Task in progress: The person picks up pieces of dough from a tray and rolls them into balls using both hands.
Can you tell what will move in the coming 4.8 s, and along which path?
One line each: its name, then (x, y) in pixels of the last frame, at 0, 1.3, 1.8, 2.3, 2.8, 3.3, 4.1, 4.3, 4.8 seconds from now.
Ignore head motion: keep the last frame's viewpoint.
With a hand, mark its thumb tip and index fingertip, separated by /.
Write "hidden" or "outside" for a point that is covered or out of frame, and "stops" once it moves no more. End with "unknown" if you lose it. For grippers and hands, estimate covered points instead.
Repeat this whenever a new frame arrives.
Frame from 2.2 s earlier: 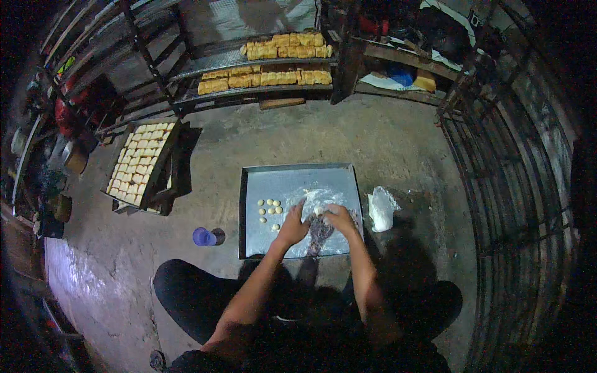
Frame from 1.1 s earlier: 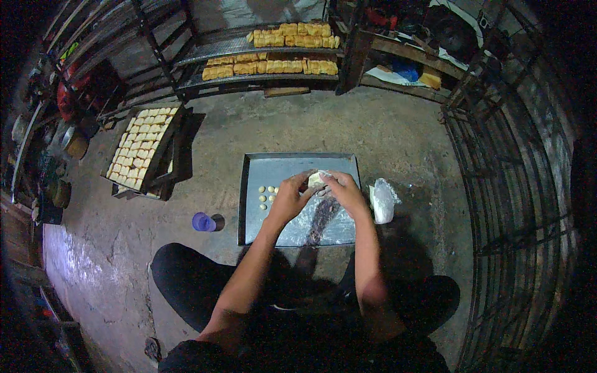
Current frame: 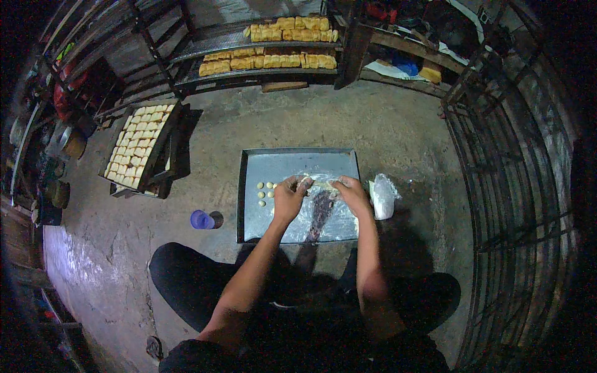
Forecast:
small pale dough ball: (320, 186) hidden hidden hidden hidden (306, 198) (323, 200) (328, 201) (331, 200)
left hand: (309, 181)/(309, 184) (310, 189)/(304, 188) (306, 178)/(304, 177) (274, 163)/(306, 163) (271, 158)/(299, 148) (267, 162)/(294, 149) (305, 175)/(308, 152) (301, 170)/(323, 154) (318, 174)/(328, 156)
right hand: (330, 183)/(335, 179) (318, 179)/(305, 182) (330, 175)/(321, 182) (279, 200)/(285, 165) (305, 202)/(311, 155) (310, 202)/(318, 158) (337, 189)/(330, 150) (337, 183)/(341, 149) (354, 181)/(349, 143)

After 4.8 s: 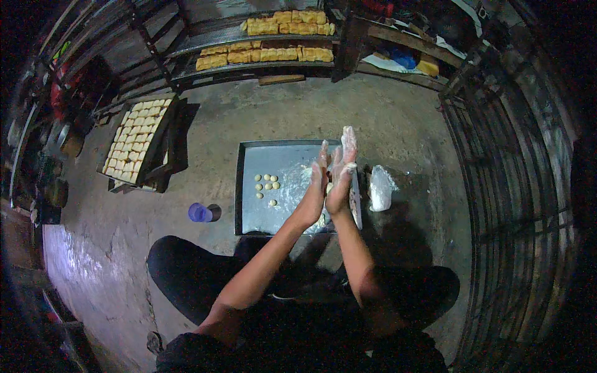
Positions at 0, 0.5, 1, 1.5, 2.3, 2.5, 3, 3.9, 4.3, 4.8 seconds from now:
small pale dough ball: (329, 188) (325, 189) (319, 192) (302, 187) hidden hidden hidden hidden (319, 184) (312, 183)
left hand: (316, 162)/(326, 145) (319, 166)/(319, 140) (312, 163)/(312, 147) (290, 148)/(311, 144) (288, 148)/(306, 139) (289, 154)/(284, 137) (261, 151)/(269, 133) (269, 143)/(287, 124) (297, 154)/(302, 128) (292, 151)/(309, 138)
right hand: (351, 168)/(346, 132) (374, 168)/(350, 129) (319, 187)/(323, 135) (305, 194)/(304, 140) (311, 182)/(309, 138) (285, 215)/(276, 150) (285, 228)/(276, 149) (320, 182)/(311, 133) (331, 163)/(335, 125) (312, 168)/(324, 125)

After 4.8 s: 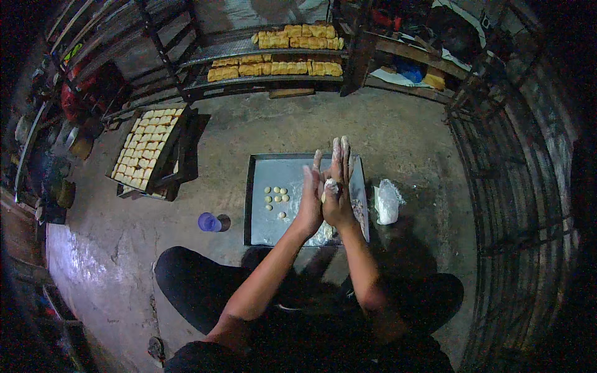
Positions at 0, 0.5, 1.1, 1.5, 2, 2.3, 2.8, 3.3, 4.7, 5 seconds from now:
small pale dough ball: (324, 197) hidden hidden hidden hidden hidden hidden hidden hidden (293, 195)
left hand: (305, 166)/(321, 153) (305, 167)/(321, 155) (275, 167)/(313, 152) (300, 175)/(318, 159) (311, 178)/(317, 160) (280, 165)/(316, 158) (295, 170)/(319, 164) (297, 171)/(317, 162) (272, 168)/(312, 152) (254, 167)/(295, 146)
right hand: (325, 183)/(336, 141) (319, 185)/(328, 143) (312, 184)/(325, 147) (325, 176)/(336, 142) (314, 187)/(326, 146) (309, 194)/(326, 152) (310, 189)/(322, 143) (314, 199)/(321, 138) (280, 193)/(274, 155) (307, 199)/(298, 179)

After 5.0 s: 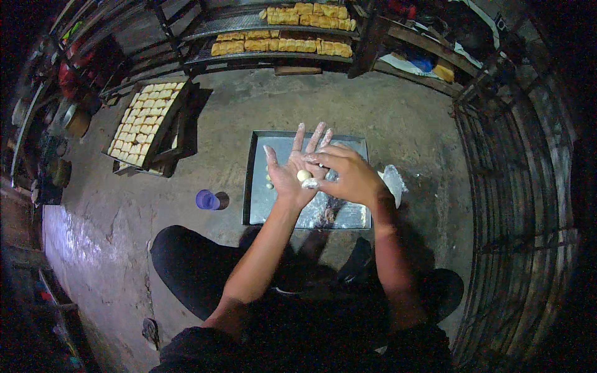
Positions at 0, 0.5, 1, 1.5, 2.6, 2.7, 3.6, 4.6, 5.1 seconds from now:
small pale dough ball: (303, 175) (298, 166) hidden hidden (278, 194) stops
floury piece of dough: (330, 215) (330, 215) (330, 215) (330, 215) (327, 211) (330, 209) (325, 184) hidden hidden
left hand: (263, 144)/(307, 124) (261, 142)/(300, 130) (214, 149)/(240, 137) (218, 145)/(244, 138) (302, 210)/(298, 208) (304, 211)/(299, 210) (315, 176)/(321, 186) (319, 183)/(321, 186) (345, 193)/(343, 208)
right hand: (318, 180)/(310, 159) (307, 173)/(306, 155) (283, 189)/(284, 184) (279, 195)/(280, 185) (324, 215)/(335, 209) (327, 214)/(338, 210) (329, 189)/(328, 178) (363, 180)/(362, 176) (362, 184)/(365, 185)

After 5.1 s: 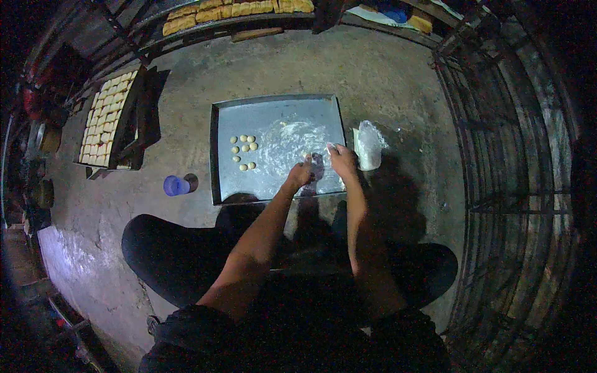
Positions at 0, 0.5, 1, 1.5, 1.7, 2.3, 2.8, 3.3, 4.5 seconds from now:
floury piece of dough: hidden (300, 159) (301, 158) (301, 158) (301, 158) (286, 157) hidden hidden (295, 155)
left hand: (311, 157)/(312, 173) (269, 168)/(275, 177) (260, 166)/(265, 172) (254, 171)/(260, 176) (256, 169)/(262, 174) (255, 164)/(262, 167) (237, 142)/(255, 136) (250, 121)/(275, 107) (244, 122)/(277, 96)
right hand: (329, 145)/(333, 146) (302, 173)/(303, 164) (302, 185)/(302, 173) (296, 186)/(297, 179) (290, 185)/(289, 177) (282, 162)/(284, 155) (256, 169)/(247, 158) (264, 131)/(275, 102) (311, 129)/(310, 85)

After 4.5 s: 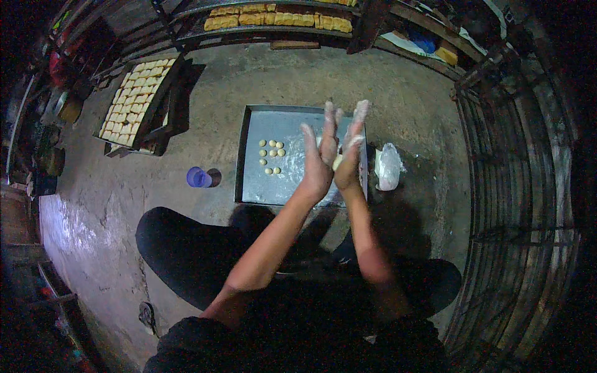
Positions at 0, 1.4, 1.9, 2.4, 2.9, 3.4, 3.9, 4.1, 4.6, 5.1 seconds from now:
left hand: (302, 124)/(329, 107) (294, 124)/(296, 107) (273, 121)/(295, 109) (275, 119)/(305, 109) (279, 123)/(314, 116) (292, 127)/(319, 122) (288, 126)/(315, 118) (290, 123)/(299, 111) (280, 122)/(309, 112) (287, 125)/(308, 117)
right hand: (362, 140)/(361, 103) (301, 185)/(299, 111) (295, 174)/(296, 117) (308, 162)/(314, 111) (311, 156)/(321, 110) (321, 157)/(326, 110) (313, 151)/(318, 111) (297, 174)/(296, 114) (315, 158)/(315, 110) (319, 155)/(321, 107)

